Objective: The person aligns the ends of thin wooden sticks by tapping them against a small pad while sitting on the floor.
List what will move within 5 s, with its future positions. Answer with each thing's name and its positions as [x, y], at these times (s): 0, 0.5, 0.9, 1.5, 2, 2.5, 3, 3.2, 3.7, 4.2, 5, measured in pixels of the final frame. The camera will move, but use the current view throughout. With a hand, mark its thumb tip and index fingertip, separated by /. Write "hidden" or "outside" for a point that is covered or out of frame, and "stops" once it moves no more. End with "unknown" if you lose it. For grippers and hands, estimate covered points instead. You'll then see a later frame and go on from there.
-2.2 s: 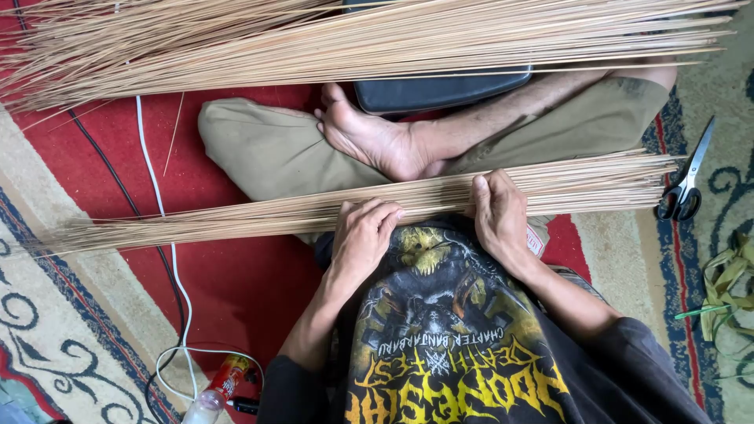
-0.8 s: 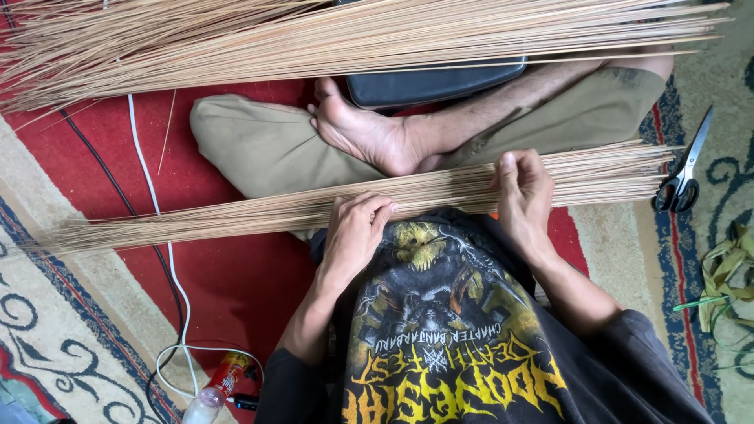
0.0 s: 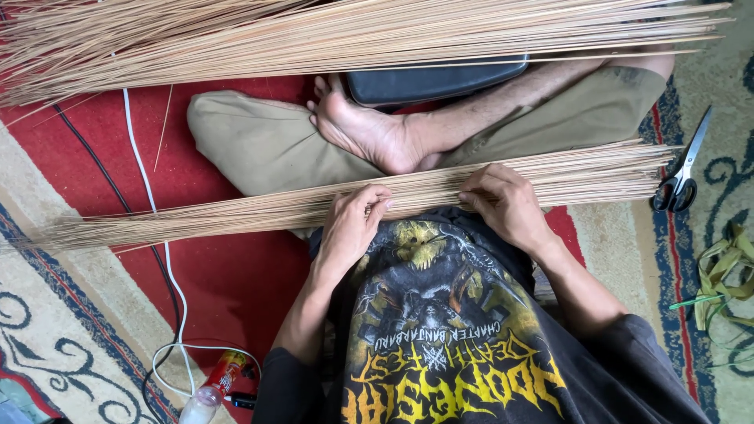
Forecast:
single thin wooden stick: hidden hidden hidden hidden hidden hidden outside outside [421, 76] [396, 187] hidden
left hand: [390, 201]/[392, 195] [393, 201]/[385, 203] [395, 198]/[381, 179] [395, 187]/[381, 161] [383, 64]/[376, 51] outside outside outside [390, 83]/[384, 75] [375, 193]/[374, 188] [375, 211]/[370, 213]
right hand: [461, 199]/[464, 192] [456, 199]/[457, 195] [463, 196]/[468, 190] [452, 185]/[461, 163] [460, 83]/[469, 69] outside outside outside [480, 73]/[489, 67] [459, 183]/[470, 185] [451, 204]/[462, 202]

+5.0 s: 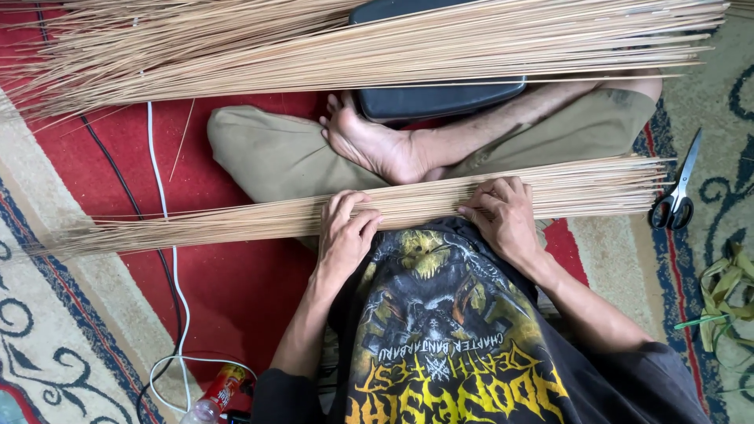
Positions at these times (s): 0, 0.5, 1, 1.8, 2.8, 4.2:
left hand: [384, 216]/[379, 218] [385, 215]/[374, 199] [388, 207]/[376, 186] [381, 25]/[379, 20] [394, 7]/[392, 13] [394, 12]/[392, 16]
right hand: [457, 210]/[468, 209] [458, 210]/[468, 206] [456, 204]/[466, 202] [493, 24]/[500, 24] outside outside

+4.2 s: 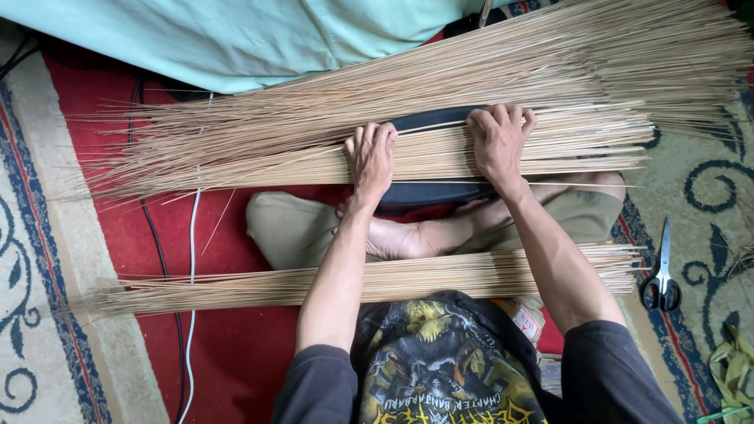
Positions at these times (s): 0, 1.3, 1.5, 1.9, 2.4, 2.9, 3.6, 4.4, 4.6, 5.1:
single thin wooden stick: [418, 128] [403, 251] [402, 254] [403, 258] [403, 258] [403, 261] [402, 263] hidden hidden hidden
left hand: [396, 133]/[394, 134] [377, 256]/[376, 251] [376, 257]/[375, 254] [378, 261]/[375, 260] [381, 260]/[378, 258] [383, 264]/[381, 262] [387, 266]/[386, 264] [392, 283]/[385, 284] [392, 284]/[384, 283] [393, 282]/[377, 274]
right hand: [465, 118]/[470, 118] [438, 245]/[445, 244] [444, 241]/[448, 247] [432, 258]/[446, 251] [432, 254]/[449, 254] [426, 266]/[432, 254] [463, 237]/[463, 253] [454, 285]/[458, 279] [454, 287]/[457, 281] [460, 288]/[467, 280]

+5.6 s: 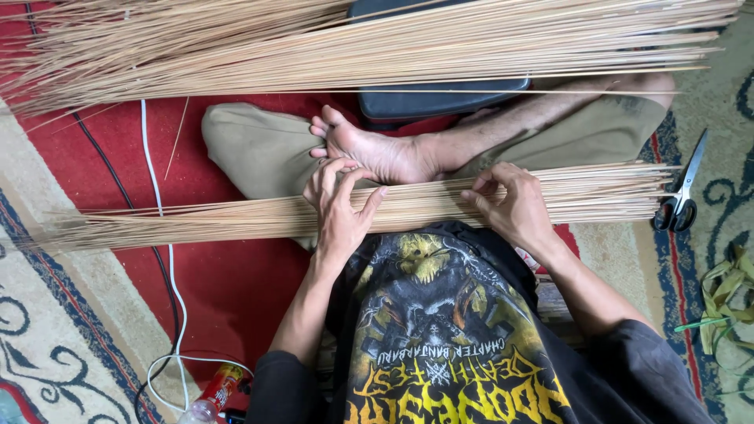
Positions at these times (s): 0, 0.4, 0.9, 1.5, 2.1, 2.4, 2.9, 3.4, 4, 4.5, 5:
single thin wooden stick: hidden hidden [433, 11] [440, 9] [442, 10] [436, 33] [415, 156] hidden hidden hidden hidden
left hand: [390, 187]/[373, 176] [410, 101]/[398, 96] [398, 22]/[395, 13] [397, 24]/[393, 21] [400, 18]/[398, 19] [396, 40]/[390, 32] [373, 162]/[366, 157] [374, 216]/[366, 215] [376, 221]/[367, 223] stops
right hand: [466, 197]/[476, 189] [466, 108]/[478, 103] outside outside outside [519, 21]/[524, 21] [501, 143]/[503, 143] [492, 197]/[501, 195] [488, 206]/[501, 205] [439, 220]/[447, 211] [446, 215]/[455, 212]

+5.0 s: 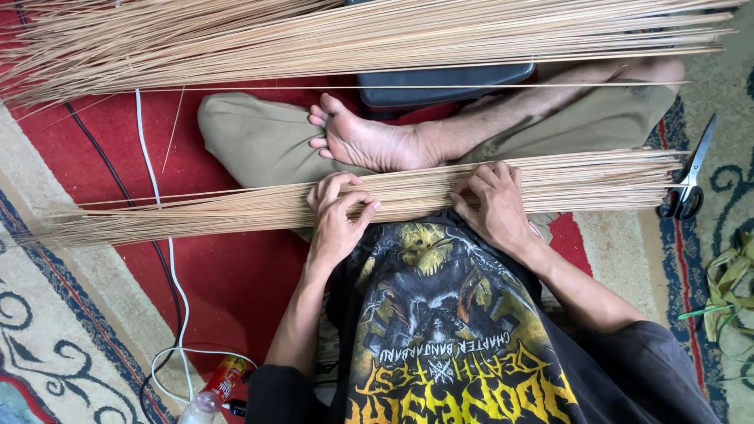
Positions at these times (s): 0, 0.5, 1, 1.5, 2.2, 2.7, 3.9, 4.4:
single thin wooden stick: [424, 86] [424, 86] [424, 86] [427, 88] [421, 117] [420, 171] hidden hidden
left hand: [381, 201]/[371, 204] [380, 200]/[371, 204] [380, 182]/[369, 175] [376, 103]/[382, 81] [372, 129]/[385, 123] [376, 181]/[389, 178] [368, 204]/[374, 202] [368, 204]/[375, 202]
right hand: [451, 197]/[461, 195] [433, 195]/[459, 193] [460, 171]/[472, 159] [468, 93]/[471, 82] [470, 122]/[482, 118] [471, 180]/[482, 177] [456, 202]/[456, 192] [451, 199]/[452, 197]

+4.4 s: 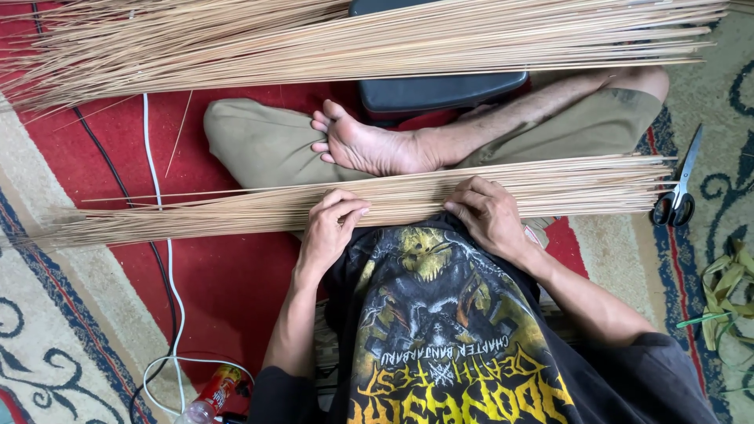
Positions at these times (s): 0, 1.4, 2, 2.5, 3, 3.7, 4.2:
single thin wooden stick: hidden hidden hidden [430, 76] [431, 80] [427, 107] [417, 188]
left hand: [365, 209]/[372, 207] [369, 211]/[369, 208] [387, 137]/[384, 133] [400, 86]/[396, 84] [402, 83]/[399, 82] [401, 113]/[396, 106] [388, 197]/[385, 193]
right hand: [446, 205]/[446, 203] [457, 207]/[460, 201] [475, 131]/[482, 129] [482, 78]/[486, 76] [481, 74]/[487, 76] [488, 99]/[494, 97] [479, 189]/[484, 186]

